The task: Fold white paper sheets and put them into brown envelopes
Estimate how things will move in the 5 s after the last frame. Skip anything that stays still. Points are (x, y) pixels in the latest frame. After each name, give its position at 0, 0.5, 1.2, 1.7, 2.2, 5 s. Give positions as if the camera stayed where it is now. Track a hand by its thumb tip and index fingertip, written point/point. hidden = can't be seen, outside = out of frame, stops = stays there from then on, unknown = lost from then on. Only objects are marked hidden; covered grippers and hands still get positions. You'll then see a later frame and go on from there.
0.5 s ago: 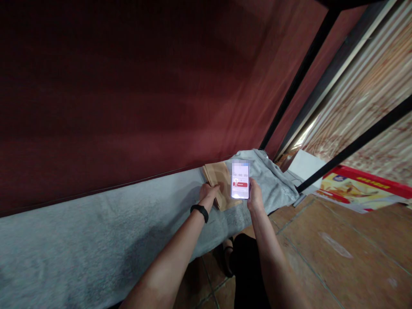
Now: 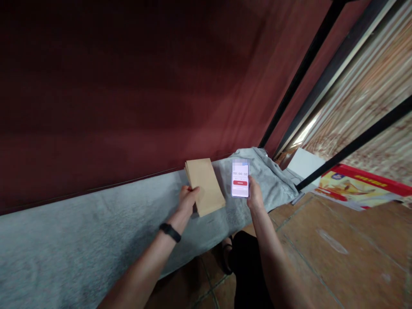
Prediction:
smartphone: (240, 179) (232, 180) (225, 180) (225, 179) (225, 179) hidden
stack of brown envelopes: (196, 193) (163, 211) (162, 210) (162, 209) (163, 209) (157, 209)
right hand: (248, 177)/(243, 178) (232, 180)/(236, 181) (228, 178)/(229, 180) (225, 182)/(228, 181) (227, 181)/(229, 180) unknown

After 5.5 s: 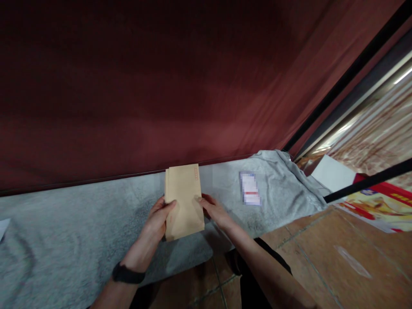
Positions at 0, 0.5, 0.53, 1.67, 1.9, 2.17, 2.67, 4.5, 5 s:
stack of brown envelopes: (184, 201) (186, 196) (187, 194) (219, 183) stops
brown envelope: hidden hidden hidden (170, 191) (166, 189) (165, 191) (166, 192) (85, 232) (85, 232)
left hand: (179, 204)/(176, 197) (181, 196)/(178, 192) (182, 195)/(179, 190) (180, 195)/(181, 194) (174, 195)/(177, 190) (172, 196)/(177, 189) (171, 197)/(177, 189) (127, 202)/(112, 185) (174, 211)/(178, 208)
right hand: (200, 199)/(199, 196) (195, 200)/(195, 189) (197, 198)/(197, 187) (188, 220)/(187, 202) (196, 205)/(201, 190) (199, 201)/(202, 191) (199, 196)/(196, 197) (195, 201)/(197, 206) (191, 200)/(193, 204)

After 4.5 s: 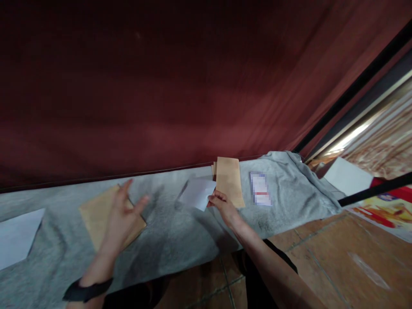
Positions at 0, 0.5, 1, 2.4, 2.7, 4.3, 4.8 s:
brown envelope: (109, 218) (109, 218) (109, 218) (109, 218) (109, 218) (102, 223) (69, 230)
white paper sheet: (198, 193) (194, 200) (181, 207) (149, 200) (153, 206) (160, 217) (160, 216)
left hand: (147, 196)/(133, 180) (188, 207)/(191, 204) (186, 204)/(187, 195) (167, 206)/(170, 206) (184, 215)/(189, 215) (95, 215)/(69, 212) (138, 198)/(135, 189)
right hand: (208, 198)/(210, 203) (204, 196)/(207, 201) (195, 200)/(199, 205) (194, 205)/(195, 194) (187, 208)/(189, 193) (205, 206)/(203, 198) (218, 197)/(230, 188)

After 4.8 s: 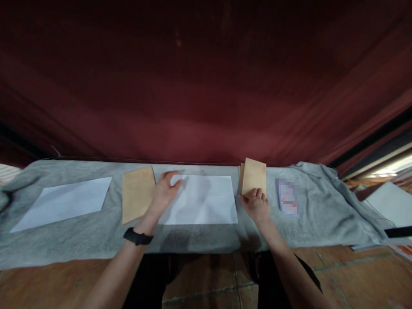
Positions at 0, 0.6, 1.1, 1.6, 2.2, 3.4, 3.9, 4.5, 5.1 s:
brown envelope: hidden (257, 178) (244, 181) (209, 181) (207, 182) (209, 184) (165, 176) (131, 197) (131, 197)
white paper sheet: hidden hidden hidden hidden hidden (237, 187) (209, 190) (206, 197) (208, 191)
left hand: (177, 182)/(175, 175) (219, 202)/(222, 199) (221, 190)/(225, 192) (216, 187)/(212, 181) (207, 181)/(210, 177) (196, 179)/(201, 177) (154, 172)/(155, 170) (139, 176)/(126, 170) (201, 189)/(192, 183)
right hand: (243, 196)/(255, 190) (249, 198)/(248, 196) (255, 190)/(252, 193) (234, 193)/(235, 186) (235, 192)/(237, 190) (230, 194)/(228, 197) (227, 199)/(227, 201) stops

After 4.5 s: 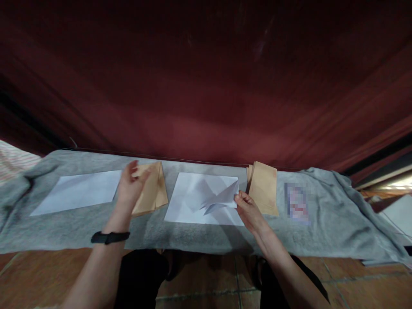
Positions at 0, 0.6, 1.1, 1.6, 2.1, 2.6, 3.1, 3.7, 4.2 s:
brown envelope: hidden hidden hidden hidden hidden (265, 182) (266, 182) (267, 183) (230, 183)
white paper sheet: (218, 196) (218, 190) (226, 180) (221, 190) (209, 200) (187, 197) stops
left hand: (150, 170)/(138, 164) (210, 188)/(201, 181) (222, 196)/(218, 186) (213, 193)/(214, 199) (182, 211)/(167, 218) (210, 204)/(209, 208) (224, 206)/(226, 210) (242, 207)/(240, 210) (236, 190)/(235, 185)
right hand: (235, 197)/(238, 203) (236, 197)/(238, 202) (232, 195)/(234, 203) (233, 197)/(236, 204) (248, 210)/(254, 219) (258, 201)/(256, 199) (266, 205)/(263, 203) (269, 202)/(268, 204) (261, 197)/(257, 200)

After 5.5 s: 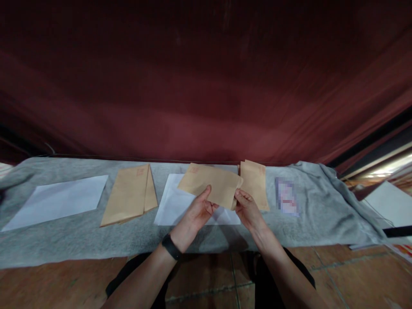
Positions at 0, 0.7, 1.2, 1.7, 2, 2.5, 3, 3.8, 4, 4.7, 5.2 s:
brown envelope: (210, 185) (122, 179) (112, 203) stops
brown envelope: hidden hidden hidden hidden hidden hidden hidden hidden hidden (259, 177) (214, 182)
white paper sheet: hidden (211, 192) (208, 201) (230, 200) (233, 206) (260, 227) hidden (204, 196) (204, 200) stops
left hand: (211, 185)/(218, 184) (120, 179)/(122, 178) (209, 193)/(207, 180) (211, 200)/(210, 184) (207, 199)/(211, 198) (206, 196)/(202, 191) (224, 203)/(220, 195) (182, 177)/(178, 171) (177, 185)/(172, 176) (223, 201)/(224, 195) (225, 190)/(227, 187)
right hand: (235, 191)/(231, 194) (234, 195)/(235, 198) (228, 199)/(232, 204) (233, 197)/(236, 203) (235, 195)/(238, 202) (247, 188)/(246, 193) (233, 190)/(232, 195) (246, 181)/(245, 183) (244, 200)/(253, 190) (265, 196)/(260, 194) (244, 192)/(245, 182)

